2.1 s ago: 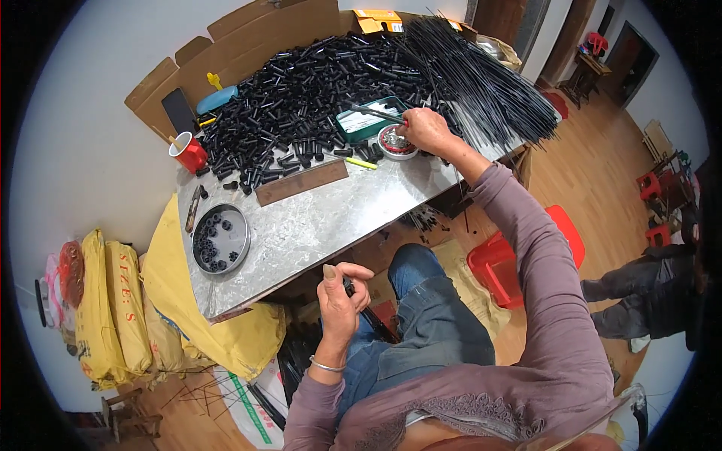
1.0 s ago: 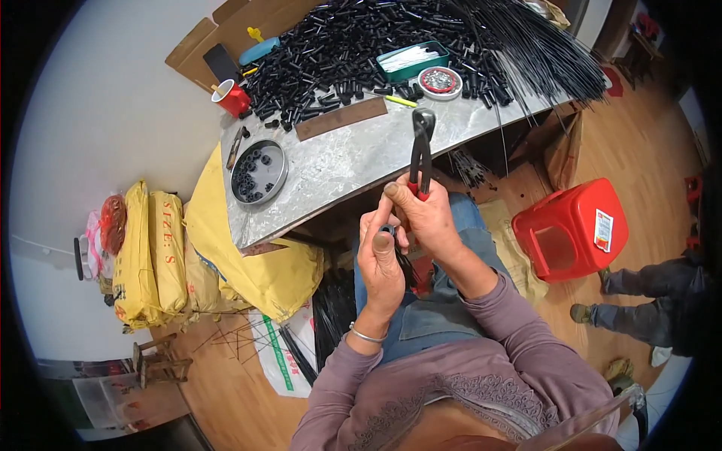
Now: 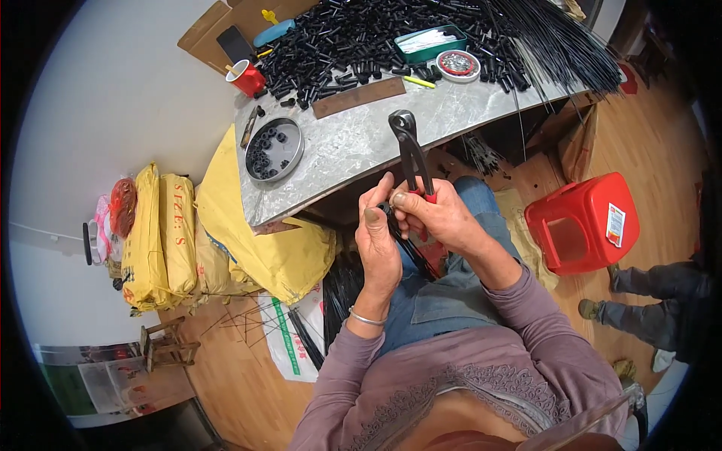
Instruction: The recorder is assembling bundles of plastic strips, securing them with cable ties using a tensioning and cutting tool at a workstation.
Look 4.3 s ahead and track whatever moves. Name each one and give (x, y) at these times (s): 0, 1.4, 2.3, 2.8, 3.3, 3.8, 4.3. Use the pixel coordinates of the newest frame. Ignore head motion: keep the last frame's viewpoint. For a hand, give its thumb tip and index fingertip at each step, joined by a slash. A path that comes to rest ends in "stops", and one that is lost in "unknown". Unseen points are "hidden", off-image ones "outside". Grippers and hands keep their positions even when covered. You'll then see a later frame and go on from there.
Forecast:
red-handled end-cutting pliers: (417, 175) (441, 251) (455, 227) (414, 172) (412, 103) (420, 100) (420, 100)
bundle of black rods with end cap: (411, 250) (399, 260) (409, 257) (385, 241) hidden hidden hidden
left hand: (368, 208)/(384, 178) (346, 194)/(403, 215) (362, 188)/(399, 214) (308, 169)/(346, 153) (304, 240)/(307, 239) (346, 258)/(325, 258) (354, 264)/(332, 257)
right hand: (398, 192)/(398, 208) (441, 269)/(429, 276) (458, 249)/(462, 248) (426, 188)/(431, 169) (415, 118)/(425, 98) (451, 60)/(454, 52) (507, 30)/(514, 27)

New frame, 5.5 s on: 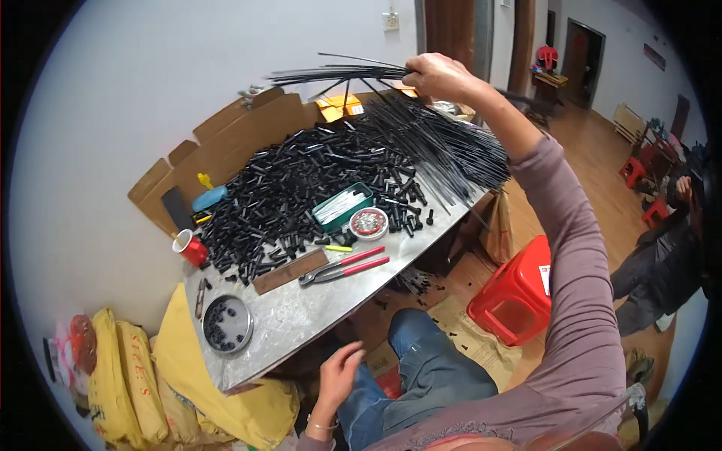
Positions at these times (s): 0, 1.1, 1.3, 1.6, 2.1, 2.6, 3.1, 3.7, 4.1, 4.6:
loose bundle of thin black rods: (412, 77) (221, 204) (213, 203) (155, 129) (189, 231) (259, 224) (267, 224) (244, 219) (270, 239) (277, 236)
single thin black rod: hidden hidden hidden hidden hidden hidden (408, 302) (496, 230) (457, 140) hidden
left hand: (356, 354)/(358, 346) (247, 192)/(257, 208) (231, 196)/(247, 217) (134, 90)/(183, 120) (138, 181)/(176, 195) (231, 183)/(261, 181) (252, 189)/(268, 188) (243, 191)/(256, 196) (284, 210)/(292, 224) (257, 193)/(273, 196)
right hand: (409, 85)/(414, 81) (260, 262)/(259, 261) (263, 269)/(262, 263) (215, 205)/(218, 206) (280, 313)/(286, 315) (355, 311)/(338, 318) (387, 286)/(376, 275) (493, 226)/(482, 232) (450, 132)/(450, 142) (316, 235)/(311, 247)

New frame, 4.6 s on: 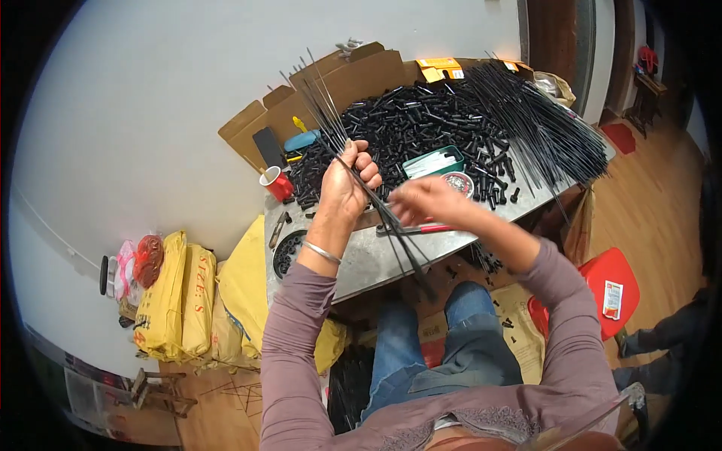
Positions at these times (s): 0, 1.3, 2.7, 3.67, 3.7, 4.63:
loose bundle of thin black rods: (361, 183) (393, 178) (380, 184) (396, 192) stops
left hand: (347, 139)/(363, 145) (345, 141)/(384, 145) (361, 159)/(366, 170) (332, 154)/(339, 158) (327, 152)/(335, 157) (343, 115)/(365, 117)
right hand: (399, 188)/(393, 199) (430, 226)/(427, 233) (441, 247)/(432, 247) (446, 239)/(437, 239) (451, 236)/(442, 236) (442, 248)/(444, 247)

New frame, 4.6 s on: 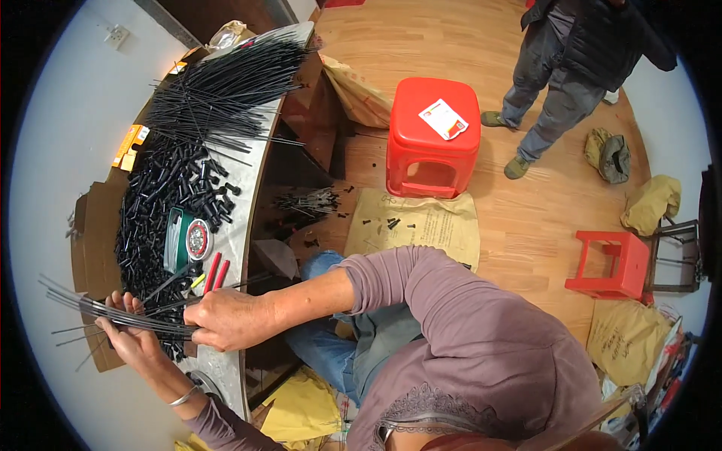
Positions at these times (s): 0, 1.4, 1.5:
loose bundle of thin black rods: (158, 324) (140, 367) (140, 369)
left hand: (99, 316)/(107, 295) (100, 367)/(91, 350) (100, 369)/(92, 352)
right hand: (203, 337)/(208, 328) (457, 131)/(462, 141) (458, 130)/(463, 140)

